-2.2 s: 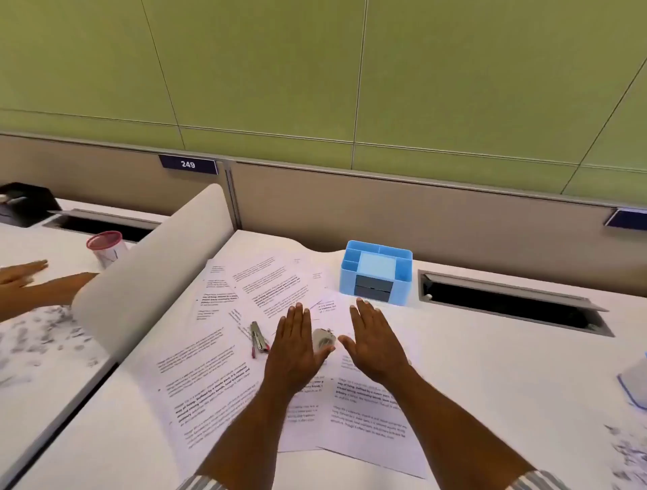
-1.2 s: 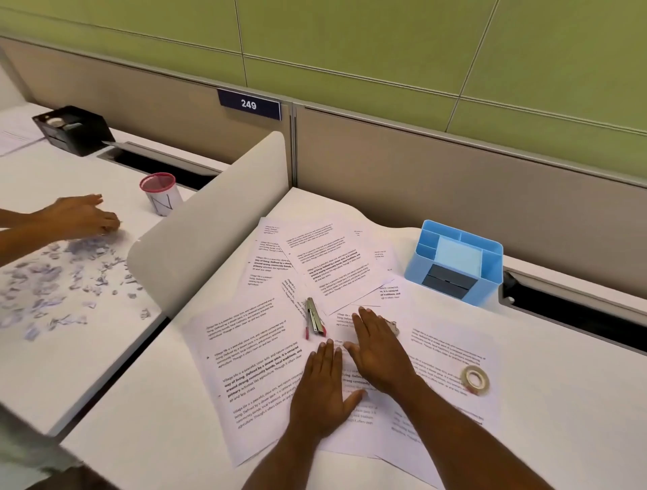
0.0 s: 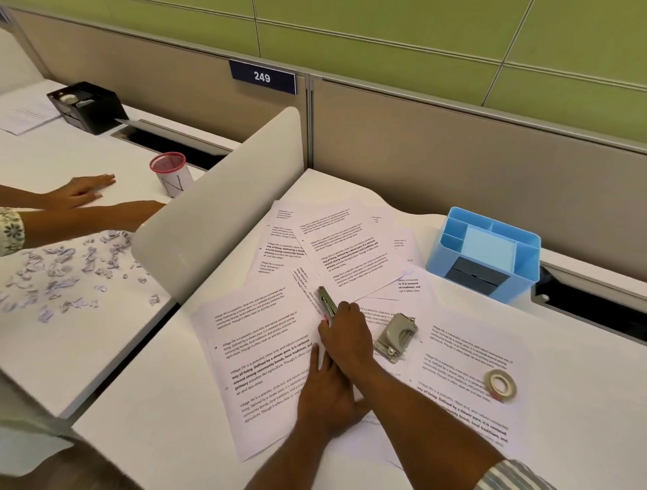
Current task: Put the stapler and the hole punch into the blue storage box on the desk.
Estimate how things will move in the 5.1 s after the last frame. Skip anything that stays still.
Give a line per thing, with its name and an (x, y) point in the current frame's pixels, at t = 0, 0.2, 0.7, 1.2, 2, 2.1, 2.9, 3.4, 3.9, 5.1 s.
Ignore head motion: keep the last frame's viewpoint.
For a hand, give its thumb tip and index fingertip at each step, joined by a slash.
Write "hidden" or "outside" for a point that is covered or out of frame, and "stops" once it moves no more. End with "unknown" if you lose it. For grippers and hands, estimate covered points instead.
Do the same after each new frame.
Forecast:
small metal stapler with red trim: (327, 304) (334, 299) (427, 226) (478, 228) (459, 239) (457, 238) (453, 244) stops
grey hole punch: (395, 336) (395, 336) (395, 336) (395, 336) (395, 336) (395, 336) (395, 336) (395, 336) (394, 342) (554, 242)
right hand: (326, 316)/(338, 308) (332, 303)/(343, 297) (431, 227)/(434, 226) (480, 230)/(481, 229) (450, 243)/(459, 240) (448, 242)/(458, 238) (445, 248)/(455, 235) (405, 292)/(414, 285) (384, 316)/(406, 324) (570, 237)/(567, 228)

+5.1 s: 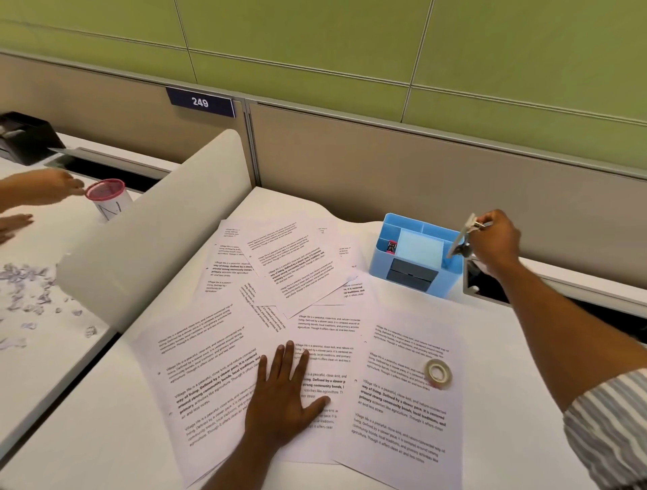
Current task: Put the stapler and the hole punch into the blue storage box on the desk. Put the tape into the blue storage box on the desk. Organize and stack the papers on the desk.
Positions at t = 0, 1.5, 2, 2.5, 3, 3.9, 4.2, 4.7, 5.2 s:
grey hole punch: (465, 237) (447, 258) (451, 265) stops
roll of tape: (438, 373) (438, 373) (435, 376) (426, 351) (429, 249) (417, 251) stops
left hand: (326, 398)/(304, 354) (324, 398)/(303, 354) (326, 396)/(305, 353) (327, 399)/(304, 358) (325, 400)/(304, 361) (327, 400)/(305, 355) (326, 399)/(304, 356) (325, 398)/(304, 364) (350, 373)/(333, 330)
right hand: (478, 232)/(476, 224) (446, 259)/(447, 249) (407, 360)/(420, 337) (424, 358)/(419, 344) (434, 247)/(434, 246) (413, 252)/(425, 240) (405, 249)/(423, 232) (377, 297)/(401, 281) (384, 338)/(410, 315)

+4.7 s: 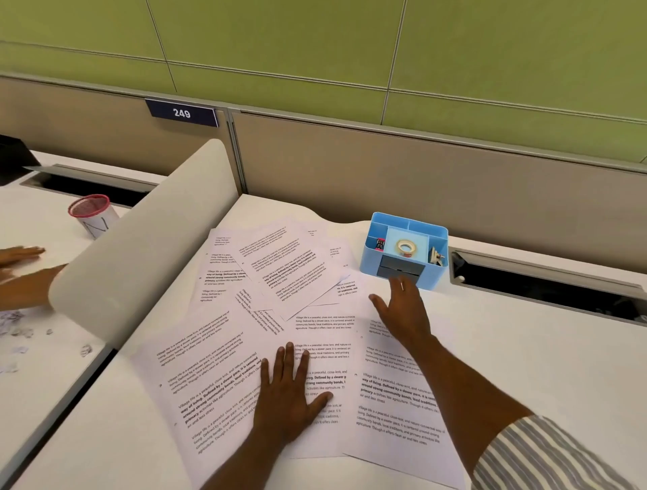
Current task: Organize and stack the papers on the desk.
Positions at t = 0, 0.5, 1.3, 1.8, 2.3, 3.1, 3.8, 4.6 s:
printed paper sheet: (399, 382) (399, 382) (396, 384) (396, 384) (396, 382) (393, 371) stops
printed paper sheet: (321, 374) (321, 374) (321, 374) (321, 374) (321, 374) (321, 374) (321, 374) (324, 345)
left hand: (328, 394)/(304, 364) (351, 367)/(331, 328) (381, 372)/(354, 348) (378, 361)/(349, 346) (390, 355)/(374, 341) (372, 355)/(377, 344) (371, 357)/(373, 345) (329, 370)/(305, 359)
right hand: (371, 293)/(391, 276) (380, 331)/(402, 307) (424, 381)/(447, 366) (433, 368)/(450, 369) (428, 373)/(446, 369) (435, 360)/(449, 359) (430, 373)/(424, 357) (431, 369)/(421, 354)

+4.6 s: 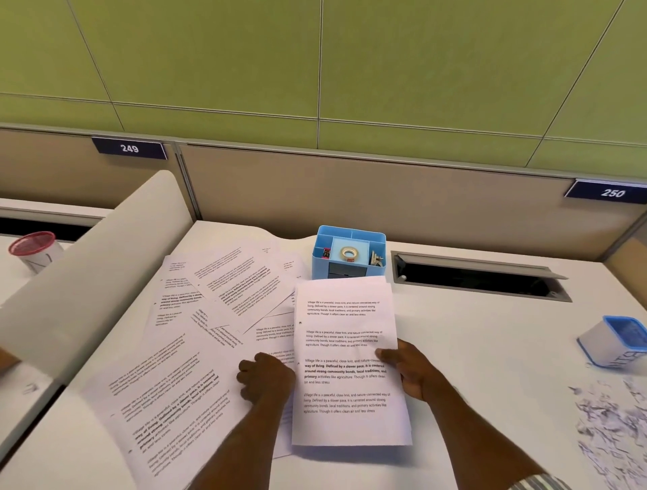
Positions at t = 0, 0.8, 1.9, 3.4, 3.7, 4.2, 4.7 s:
printed paper sheet: (347, 364) (346, 361) (348, 360) (335, 350) (331, 350) (310, 341) (264, 323)
printed paper sheet: (275, 347) (278, 343) (291, 343) hidden hidden hidden hidden
printed paper sheet: (242, 283) (242, 283) (242, 283) (242, 283) (242, 283) (242, 283) (257, 282)
left hand: (285, 373)/(262, 366) (287, 372)/(261, 364) (296, 361)/(275, 356) (314, 329)/(322, 315) (300, 327)/(304, 311) (282, 336)/(283, 320) (233, 328)/(235, 312)
right hand: (373, 356)/(366, 344) (369, 353)/(363, 343) (370, 353)/(364, 342) (360, 339)/(354, 336) (358, 345)/(353, 333) (340, 333)/(336, 319) (316, 294)/(308, 305)

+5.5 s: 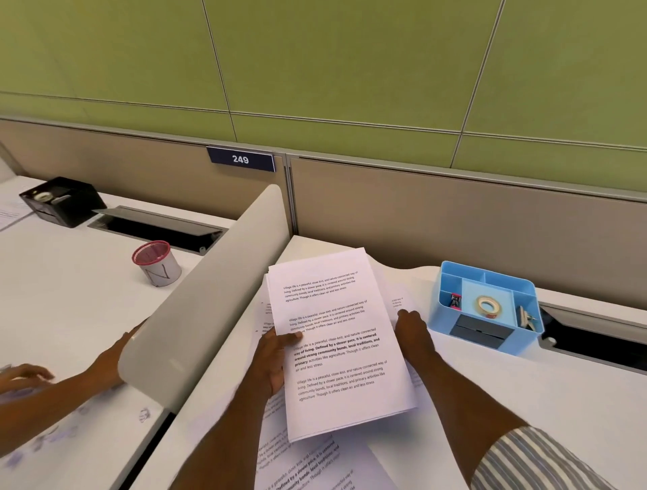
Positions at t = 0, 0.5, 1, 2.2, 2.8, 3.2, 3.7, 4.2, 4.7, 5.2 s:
printed paper sheet: (336, 341) (334, 335) (337, 339) (384, 353) (393, 367) (401, 366) (406, 384) (394, 383) stops
printed paper sheet: (392, 323) (388, 317) (392, 320) (441, 329) hidden hidden hidden hidden hidden hidden
printed paper sheet: (283, 450) (283, 450) (283, 450) (283, 450) (283, 450) (283, 450) (296, 447) (291, 452) (293, 449) (296, 452)
left hand: (305, 342)/(307, 324) (305, 334)/(307, 318) (307, 337)/(308, 321) (351, 344)/(352, 324) (357, 353)/(361, 333) (321, 355)/(317, 370) (266, 445)/(227, 466) (251, 461)/(209, 476) (258, 444)/(236, 453) (253, 446)/(231, 448)
right hand: (378, 329)/(396, 321) (381, 324)/(400, 318) (379, 327)/(396, 323) (430, 363)/(419, 358) (426, 375)/(420, 359) (435, 384)/(434, 363) (442, 402)/(435, 378) (426, 403)/(420, 379) stops

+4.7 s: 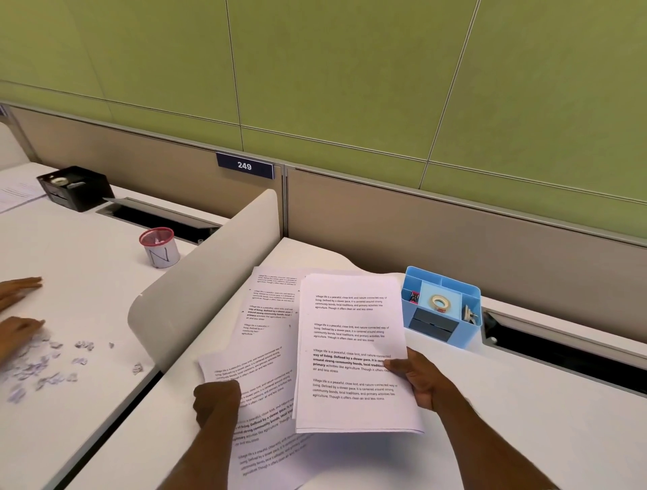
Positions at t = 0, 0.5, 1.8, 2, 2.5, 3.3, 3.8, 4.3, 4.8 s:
printed paper sheet: (355, 354) (355, 355) (359, 359) (360, 360) (358, 361) (353, 363) (353, 368) (352, 383) (362, 401)
printed paper sheet: (265, 406) (268, 408) (278, 406) (278, 403) (266, 394) (256, 374) (280, 376) (289, 383) (297, 392)
printed paper sheet: hidden hidden hidden hidden hidden (284, 291) (329, 275) (332, 300) (334, 323)
left hand: (236, 394)/(216, 401) (232, 394)/(213, 395) (246, 396)/(242, 403) (245, 391)/(247, 392) (227, 384)/(228, 384) (218, 378)/(219, 365) (258, 374)/(258, 359) (284, 370)/(285, 349) (289, 387)/(290, 384)
right hand: (379, 366)/(377, 351) (380, 368)/(379, 352) (384, 371)/(382, 356) (387, 373)/(383, 358) (384, 371)/(381, 355) (380, 371)/(378, 355) (381, 377)/(375, 358) (384, 383)/(375, 371) (388, 401)/(382, 391)

